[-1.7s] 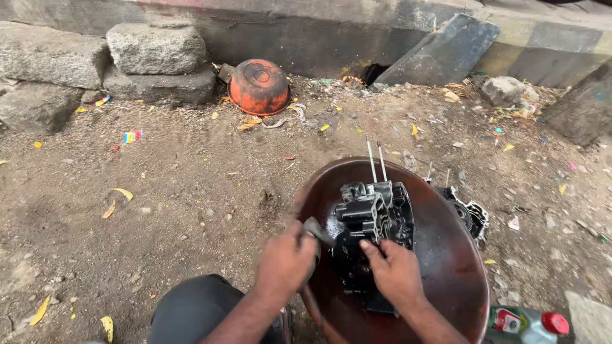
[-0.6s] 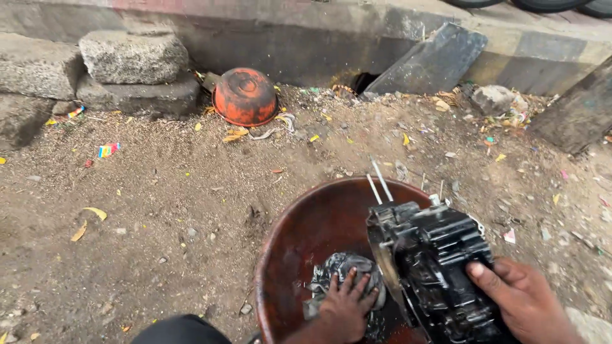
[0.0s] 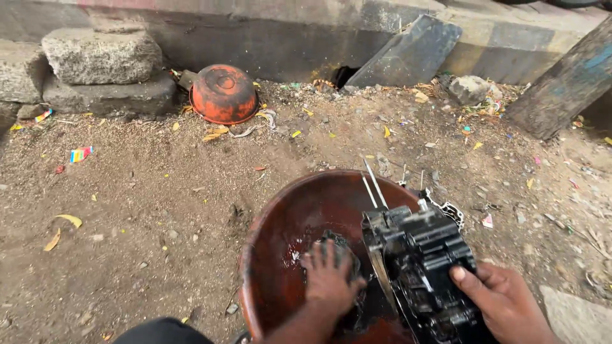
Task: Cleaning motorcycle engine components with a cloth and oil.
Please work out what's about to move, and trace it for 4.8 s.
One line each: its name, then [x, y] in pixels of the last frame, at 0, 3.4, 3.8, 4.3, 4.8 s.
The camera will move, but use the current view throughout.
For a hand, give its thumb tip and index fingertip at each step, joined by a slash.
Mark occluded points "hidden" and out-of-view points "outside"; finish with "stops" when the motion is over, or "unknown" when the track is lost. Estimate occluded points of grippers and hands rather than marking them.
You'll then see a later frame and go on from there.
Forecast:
black engine crankcase half with two long studs: [426, 277] [496, 303] [454, 328] [357, 283] [346, 300]
large reddish-brown basin: [344, 268] [514, 296] [476, 318] [393, 296] [346, 283]
left hand: [358, 273]/[347, 238] [403, 320]/[405, 305] [369, 333]/[377, 314] unknown
right hand: [457, 271]/[448, 278] outside/[550, 339] outside [353, 317]/[368, 319] [319, 342]/[328, 343]

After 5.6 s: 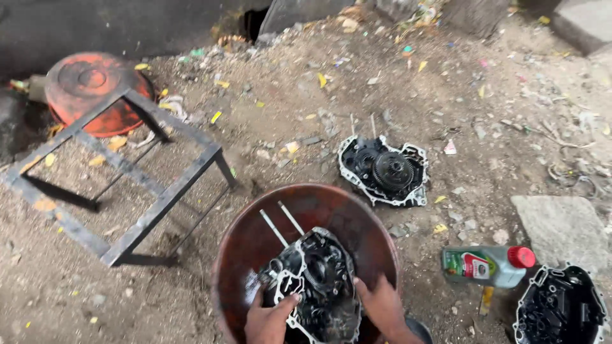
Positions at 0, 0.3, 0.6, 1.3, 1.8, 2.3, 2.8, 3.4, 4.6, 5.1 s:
black engine crankcase half with two long studs: [312, 287] [297, 286] [237, 285] [306, 288] [296, 293] [302, 284] [303, 286] [307, 295] stops
dark grey oily rag: hidden hidden [317, 289] [333, 252] [297, 250] [298, 248] [346, 267] [335, 263] [345, 255] [345, 266]
left hand: [295, 298]/[266, 290] [270, 305]/[261, 287] [170, 296]/[175, 284] [295, 306]/[266, 278] [293, 305]/[267, 271] [291, 305]/[258, 268] [281, 290]/[250, 275] [289, 308]/[254, 288] [283, 292]/[250, 282] [278, 286]/[247, 274]
right hand: [356, 282]/[370, 287] [356, 281]/[362, 282] [323, 301]/[309, 274] [341, 254]/[341, 244] [309, 269]/[300, 260] [309, 241]/[304, 235] [362, 261]/[370, 261] [327, 283]/[326, 276] [348, 278]/[342, 262] [334, 271]/[337, 263]

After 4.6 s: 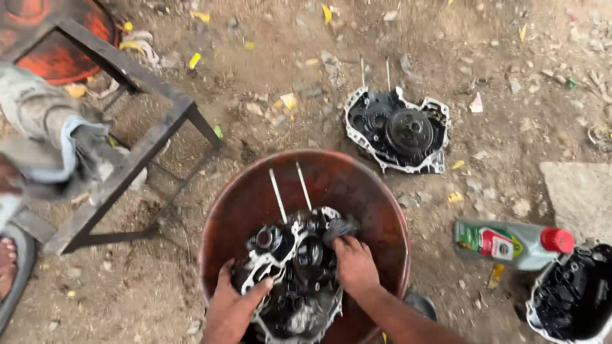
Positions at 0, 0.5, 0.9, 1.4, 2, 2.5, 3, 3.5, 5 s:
black engine crankcase half with two long studs: [295, 277] [292, 277] [295, 269] [305, 262] [303, 271] [308, 275] [297, 265] [299, 263] [301, 269]
dark grey oily rag: [340, 232] [341, 247] [288, 275] [288, 269] [292, 267] [291, 294] [287, 281] [294, 283] [296, 266]
left hand: [268, 281]/[231, 265] [262, 274]/[227, 256] [256, 269]/[232, 255] [249, 269]/[234, 258] [246, 277]/[239, 258] [253, 278]/[246, 262] [290, 306]/[289, 307] [296, 302]/[295, 295] [293, 283]/[292, 279]
right hand: [343, 257]/[336, 239] [327, 253]/[331, 243] [267, 298]/[274, 274] [282, 269]/[284, 266] [284, 265]/[276, 260] [289, 324]/[286, 328] [348, 283]/[363, 267] [328, 300]/[343, 284] [304, 273]/[308, 262]

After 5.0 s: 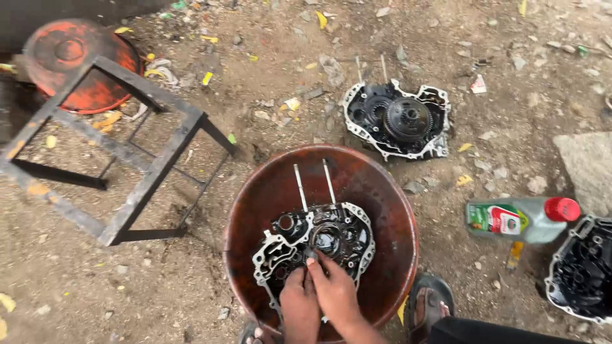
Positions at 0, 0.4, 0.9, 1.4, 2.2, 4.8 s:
black engine crankcase half with two long studs: [316, 260] [322, 264] [315, 263] [321, 261] [322, 257] [347, 274]
dark grey oily rag: [310, 258] [292, 243] [271, 221] [358, 240] [331, 230] [377, 270]
left hand: [309, 273]/[308, 270] [259, 245]/[265, 248] [261, 250]/[262, 240] [266, 241]/[267, 236] [276, 246]/[268, 236] [338, 299]/[330, 287]
right hand: [317, 263]/[321, 253] [285, 245]/[293, 232] [288, 233]/[283, 225] [355, 238]/[361, 231] [323, 238]/[323, 234] [410, 257]/[417, 257]

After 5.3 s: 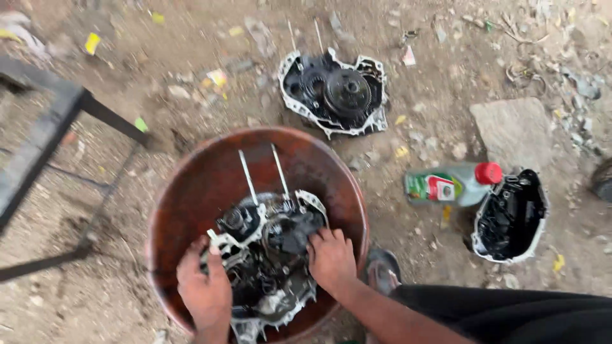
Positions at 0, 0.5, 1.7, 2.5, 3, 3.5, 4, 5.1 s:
dark grey oily rag: [298, 232] [310, 221] [266, 298] [260, 290] [249, 300] [279, 274] [274, 272] [271, 291]
left hand: [214, 251]/[203, 240] [210, 252]/[198, 240] [208, 251]/[198, 241] [208, 251]/[200, 242] [196, 254]/[199, 239] [197, 253]/[199, 238] [198, 254]/[200, 241] [204, 252]/[207, 244]
right hand: [310, 249]/[313, 241] [307, 228]/[314, 228] [289, 293]/[287, 287] [276, 283]/[279, 285] [270, 305]/[264, 293] [285, 322]/[276, 305] [271, 334]/[256, 313] outside/[253, 326]

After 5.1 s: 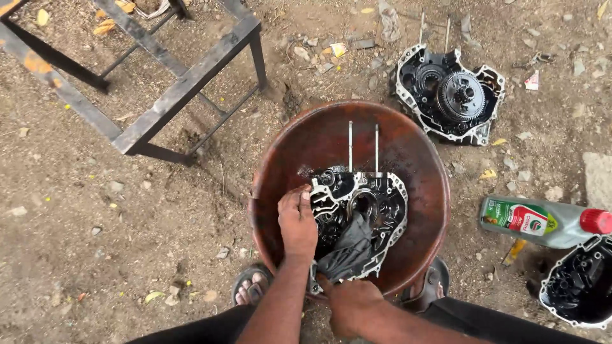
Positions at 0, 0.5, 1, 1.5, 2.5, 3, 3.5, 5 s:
black engine crankcase half with two long studs: [354, 227] [356, 226] [356, 225] [356, 221] hidden [340, 191] hidden [356, 181]
dark grey oily rag: [348, 248] [349, 247] [374, 239] [339, 256] [424, 222] [457, 201] [450, 198] [415, 149]
left hand: [305, 192]/[308, 187] [317, 193]/[298, 184] [320, 192]/[300, 185] [315, 195]/[297, 185] unknown
right hand: [345, 321]/[322, 271] [337, 299]/[329, 284] [407, 241]/[405, 231] [339, 305]/[334, 299] [445, 222]/[449, 216] [489, 207]/[488, 200] [474, 204]/[474, 194] [434, 158]/[436, 126]

